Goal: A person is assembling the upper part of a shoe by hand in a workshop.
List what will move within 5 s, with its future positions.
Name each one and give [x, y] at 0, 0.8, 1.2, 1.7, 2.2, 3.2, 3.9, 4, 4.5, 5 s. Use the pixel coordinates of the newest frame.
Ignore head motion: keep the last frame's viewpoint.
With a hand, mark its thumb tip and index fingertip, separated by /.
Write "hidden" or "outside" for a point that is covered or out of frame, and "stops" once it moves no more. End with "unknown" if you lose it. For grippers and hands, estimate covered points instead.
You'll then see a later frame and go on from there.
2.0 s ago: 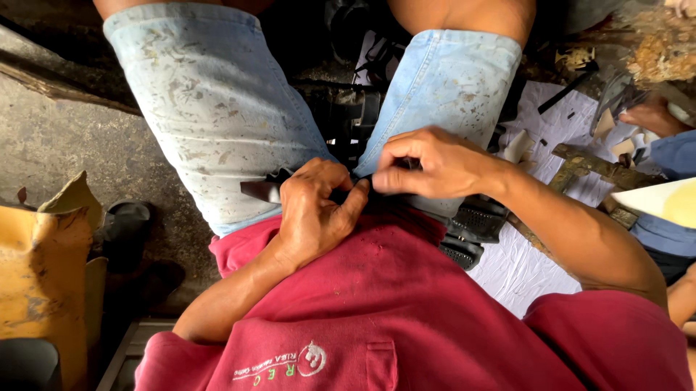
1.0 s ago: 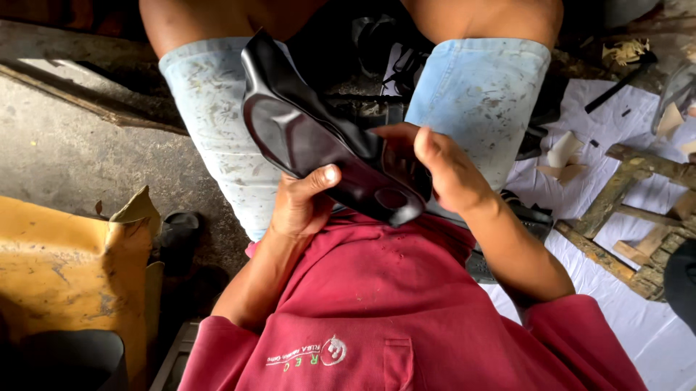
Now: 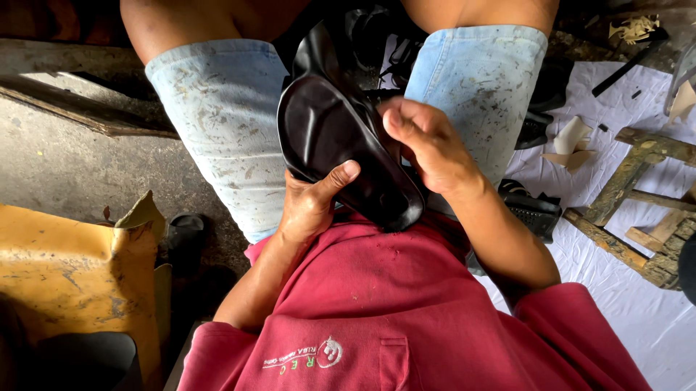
black leather-covered sandal footbed: [346, 147] [374, 172] [371, 176] [367, 177] [366, 185] [369, 188] [349, 173] [362, 172] [375, 194] [349, 143]
left hand: [357, 162]/[343, 136] [372, 185]/[365, 158] [375, 188]/[369, 172] [372, 187]/[365, 165] [366, 177]/[353, 186] [363, 184]/[352, 195] [336, 172]/[327, 144] [352, 174]/[345, 152] [378, 167]/[364, 167] [337, 147]/[330, 133]
right hand: [379, 116]/[367, 123] [418, 180]/[406, 162] [387, 171]/[393, 168] [384, 176]/[383, 166] [375, 167]/[384, 171] [372, 178]/[380, 173] [402, 152]/[385, 171] [429, 116]/[361, 130] [410, 125]/[413, 173] [389, 192]/[383, 148]

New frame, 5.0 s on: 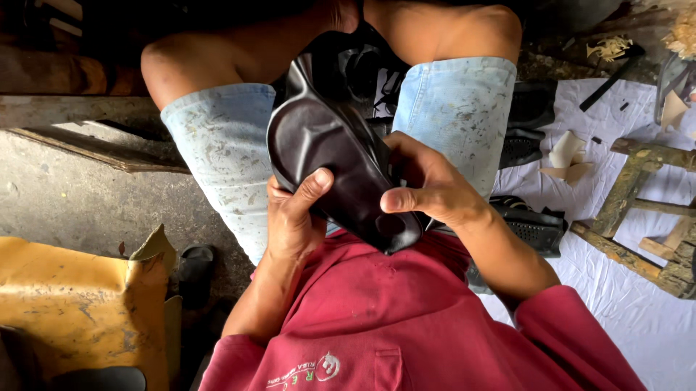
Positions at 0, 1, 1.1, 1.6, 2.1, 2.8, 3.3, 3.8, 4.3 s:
black leather-covered sandal footbed: [339, 165] [351, 181] [353, 184] [350, 194] [334, 193] [352, 174] [347, 174] [348, 185] [339, 188]
left hand: [329, 169]/[323, 158] [341, 207]/[334, 162] [364, 216]/[364, 177] [297, 248]/[311, 197] [278, 261]/[301, 172] [343, 197]/[338, 190] [339, 180]/[335, 171] [339, 196]/[336, 180] [332, 203]/[337, 190]
right hand: [376, 207]/[370, 168] [377, 207]/[375, 183] [381, 216]/[376, 186] [387, 208]/[380, 185] [372, 207]/[366, 186] [372, 143]/[373, 152] [369, 140]/[373, 153] [352, 155]/[357, 172] [347, 175]/[358, 193]

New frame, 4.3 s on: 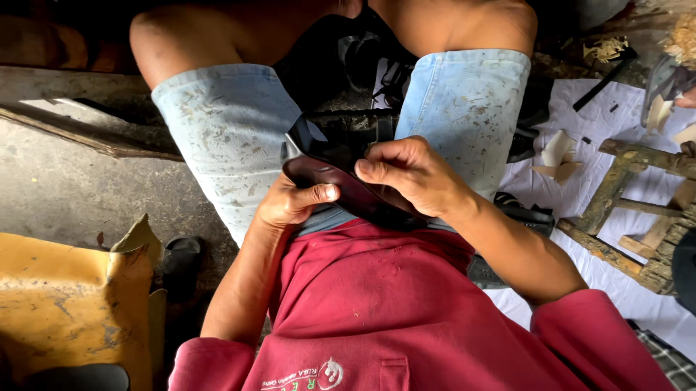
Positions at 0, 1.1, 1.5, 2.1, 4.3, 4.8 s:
black leather-covered sandal footbed: [348, 179] [490, 162] [686, 125] [490, 32] hidden hidden
left hand: [339, 195]/[344, 182] [487, 149]/[486, 96] outside [492, 12]/outside unknown
right hand: [359, 167]/[369, 186] [528, 99]/[530, 89] [573, 93]/[565, 80] [539, 91]/[546, 91] [549, 85]/[550, 93] [550, 83]/[550, 91]

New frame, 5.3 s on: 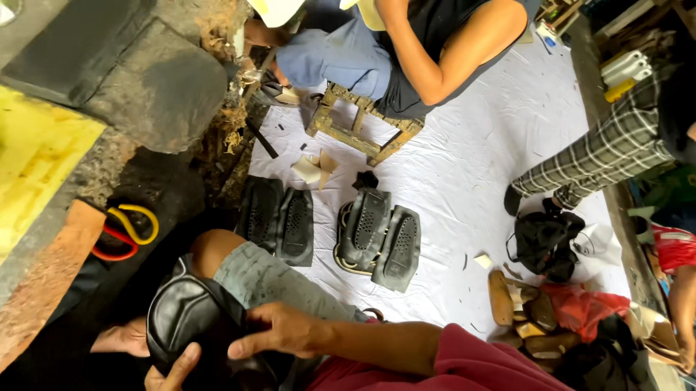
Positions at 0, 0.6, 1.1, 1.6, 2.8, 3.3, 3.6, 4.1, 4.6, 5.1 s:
black leather-covered sandal footbed: [212, 335] [174, 352] [143, 382] [140, 390] [182, 367] [202, 357] [182, 374] outside outside outside
left hand: [198, 348]/[194, 332] [180, 357]/[170, 340] [155, 388]/[131, 369] outside/[119, 385] unknown
right hand: [233, 352]/[227, 343] [232, 332]/[226, 337] [184, 354]/[174, 362] [185, 358]/[193, 368] [211, 371]/[199, 369] [226, 376]/[211, 364] [212, 378]/[202, 372] outside/[205, 386] [195, 343]/[196, 352] outside

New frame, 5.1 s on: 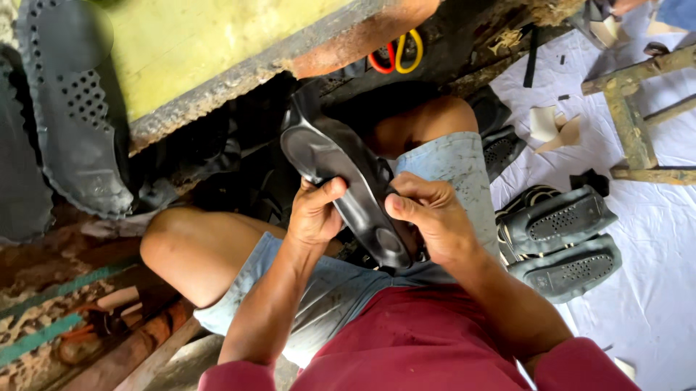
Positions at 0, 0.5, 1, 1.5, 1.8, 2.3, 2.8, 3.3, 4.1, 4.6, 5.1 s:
black leather-covered sandal footbed: [348, 187] [372, 199] [389, 206] [389, 197] [377, 183] [384, 199] [398, 191] [397, 220] [400, 243] [403, 240] [373, 229]
left hand: [347, 186]/[337, 156] [367, 195]/[361, 167] [387, 206]/[379, 176] [391, 196]/[385, 183] [380, 186]/[372, 179] [390, 207]/[384, 194] [395, 210]/[382, 215] [358, 181]/[377, 209] [374, 198]/[391, 206] [367, 192]/[360, 220] [375, 215]/[374, 200]
right hand: [385, 201]/[384, 206] [393, 200]/[386, 187] [408, 188]/[399, 184] [417, 159]/[406, 167] [409, 150]/[397, 153] [427, 164]/[407, 161] [448, 142]/[426, 145] [403, 212]/[410, 194] [385, 240]/[416, 237] [390, 234]/[417, 233] [402, 191]/[403, 189]

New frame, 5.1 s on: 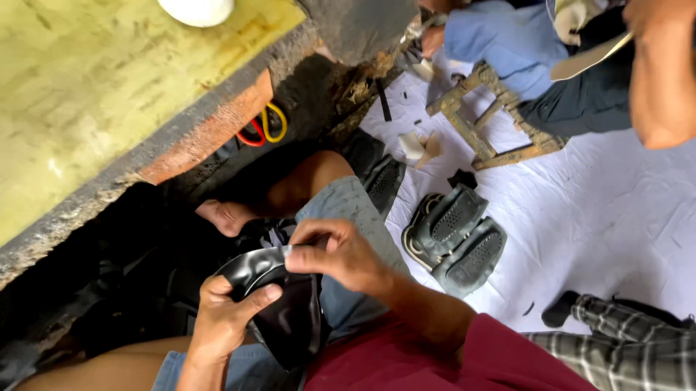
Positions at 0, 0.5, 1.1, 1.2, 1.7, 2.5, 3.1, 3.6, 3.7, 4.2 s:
black leather-covered sandal footbed: [278, 302] [288, 283] [278, 283] [284, 288] [261, 287] [257, 305] [258, 315] [266, 322] [271, 316] [272, 313]
left hand: [280, 285]/[276, 271] [281, 286]/[270, 262] [268, 278]/[255, 252] [269, 284]/[259, 261] [252, 280]/[237, 256] [253, 278]/[239, 271] [250, 289]/[237, 287] [269, 299]/[257, 288] [271, 291]/[258, 283] [271, 292]/[260, 281]
right hand: [289, 260]/[291, 256] [291, 268]/[303, 266] [283, 275]/[290, 271] [276, 270]/[282, 268] [281, 269]/[279, 267] [276, 250]/[261, 257] [270, 266]/[264, 274] [289, 259]/[277, 272] [293, 254]/[280, 268] [297, 272]/[290, 280]

